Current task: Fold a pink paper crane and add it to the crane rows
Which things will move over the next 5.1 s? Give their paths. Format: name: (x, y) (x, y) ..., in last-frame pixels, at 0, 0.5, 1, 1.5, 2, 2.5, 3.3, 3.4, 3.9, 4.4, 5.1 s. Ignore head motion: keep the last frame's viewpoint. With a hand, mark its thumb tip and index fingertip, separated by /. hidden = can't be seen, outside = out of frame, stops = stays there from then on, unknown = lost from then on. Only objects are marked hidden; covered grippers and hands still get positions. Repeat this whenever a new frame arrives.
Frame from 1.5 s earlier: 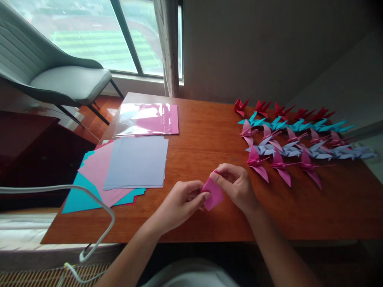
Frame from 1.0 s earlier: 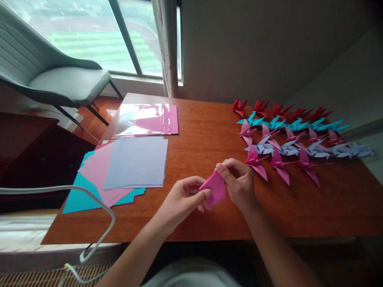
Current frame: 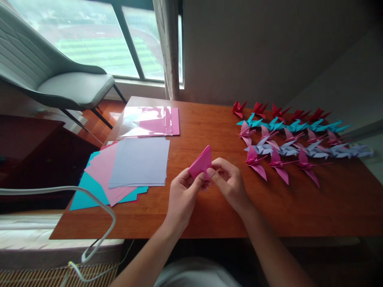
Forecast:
partly folded pink origami paper: (202, 165) (202, 167) (203, 167) (202, 170) (200, 187) (198, 192) (201, 170) (200, 169) (197, 167) stops
left hand: (209, 174)/(207, 170) (200, 171)/(198, 183) (203, 174)/(202, 180) (208, 184)/(205, 183) (202, 175)/(199, 179) (196, 171)/(195, 178) (200, 175)/(199, 181) (200, 174)/(198, 179) (199, 173)/(198, 175) (201, 177)/(203, 171) (199, 175)/(202, 167)
right hand: (209, 169)/(207, 172) (205, 173)/(205, 176) (201, 177)/(203, 177) (202, 174)/(208, 182) (198, 184)/(207, 191) (197, 186)/(201, 194) (199, 180)/(203, 182) (202, 176)/(203, 177) (209, 168)/(205, 163) (204, 176)/(198, 171) (202, 177)/(199, 168)

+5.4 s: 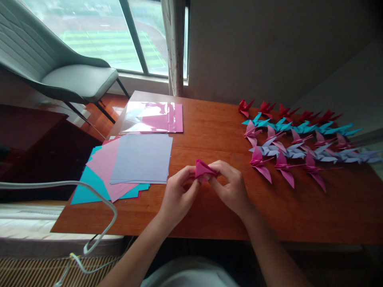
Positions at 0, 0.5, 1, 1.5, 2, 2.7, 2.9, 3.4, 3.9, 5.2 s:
partly folded pink origami paper: (203, 170) (208, 177) (213, 182) (215, 177) (208, 169) (211, 171) (211, 171) (207, 169) (204, 168) (201, 170)
left hand: (204, 179)/(207, 173) (207, 183)/(205, 180) (211, 186)/(211, 192) (213, 186)/(215, 193) (204, 175)/(207, 185) (210, 179)/(211, 185) (213, 184)/(211, 183) (207, 179)/(211, 180) (204, 176)/(211, 180) (200, 173)/(206, 170)
right hand: (208, 175)/(203, 174) (207, 177)/(206, 177) (214, 170)/(212, 171) (222, 165)/(219, 163) (206, 176)/(209, 181) (223, 162)/(222, 162) (219, 167)/(220, 166) (215, 171)/(216, 171) (210, 178)/(203, 175) (211, 170)/(208, 166)

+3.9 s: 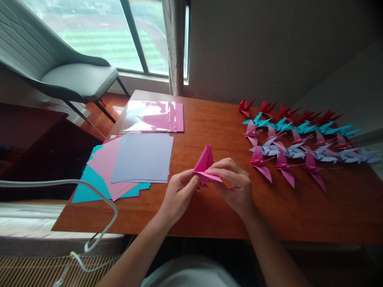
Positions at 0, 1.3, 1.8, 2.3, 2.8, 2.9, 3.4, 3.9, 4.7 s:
partly folded pink origami paper: (205, 167) (202, 170) (202, 170) (202, 168) (212, 175) (212, 176) (216, 167) (219, 166) (207, 170)
left hand: (205, 175)/(211, 179) (201, 172)/(207, 169) (203, 171)/(206, 171) (205, 172)/(203, 174) (210, 177)/(206, 187) (209, 176)/(206, 187) (200, 183)/(211, 163) (208, 177)/(217, 162) (210, 174)/(215, 169)
right hand: (210, 177)/(204, 174) (212, 169)/(209, 166) (207, 174)/(206, 173) (205, 178)/(208, 187) (214, 166)/(219, 181) (215, 167)/(219, 182) (221, 161)/(224, 176) (219, 165)/(216, 174) (215, 168)/(217, 161)

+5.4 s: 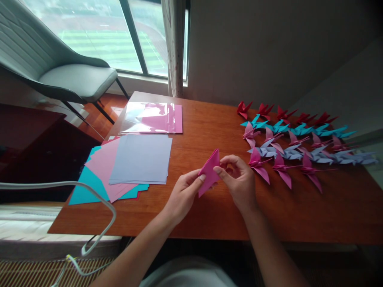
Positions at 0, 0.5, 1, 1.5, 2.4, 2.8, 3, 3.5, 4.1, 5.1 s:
partly folded pink origami paper: (209, 171) (207, 174) (203, 171) (199, 170) (201, 170) (200, 170) (199, 170) (194, 168) (209, 176) (222, 174)
left hand: (211, 176)/(216, 170) (208, 175)/(213, 167) (204, 171)/(208, 169) (199, 168)/(200, 170) (198, 168)/(207, 170) (206, 172)/(208, 169) (205, 171)/(208, 170) (193, 168)/(195, 173) (214, 179)/(219, 181) (217, 181)/(217, 188)
right hand: (215, 168)/(220, 166) (215, 170)/(215, 167) (208, 179)/(199, 177) (212, 184)/(197, 179) (213, 172)/(206, 168) (210, 174)/(202, 170) (211, 174)/(203, 170) (209, 179)/(197, 175) (209, 172)/(209, 173) (235, 158)/(232, 169)

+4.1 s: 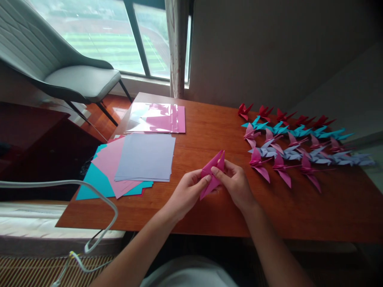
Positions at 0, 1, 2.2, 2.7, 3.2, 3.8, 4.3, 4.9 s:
partly folded pink origami paper: (212, 173) (225, 171) (211, 174) stops
left hand: (218, 175)/(222, 178) (220, 178)/(220, 185) (203, 187)/(210, 180) (204, 182)/(209, 182) (207, 181)/(209, 181) (206, 181)/(209, 181) (207, 178)/(209, 178) (208, 177)/(209, 179)
right hand: (212, 169)/(212, 171) (237, 156)/(234, 167) (220, 181)/(212, 176) (218, 184)/(211, 184) (215, 182)/(211, 184) (215, 184)/(211, 185) (215, 178)/(215, 182) (215, 178)/(214, 182)

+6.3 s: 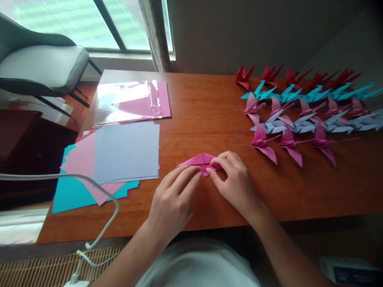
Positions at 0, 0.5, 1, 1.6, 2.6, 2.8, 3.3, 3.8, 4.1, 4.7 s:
left hand: (192, 184)/(206, 173) (203, 192)/(209, 174) (204, 186)/(202, 165) (194, 183)/(203, 174) (196, 176)/(198, 175) (195, 178)/(200, 173) (195, 175)/(199, 175) (195, 173)/(197, 174) stops
right hand: (211, 168)/(211, 169) (212, 164)/(201, 160) (222, 178)/(207, 170) (210, 179)/(203, 173) (207, 173)/(204, 175) (207, 173)/(204, 176) (207, 173)/(203, 175) (207, 171)/(205, 173) stops

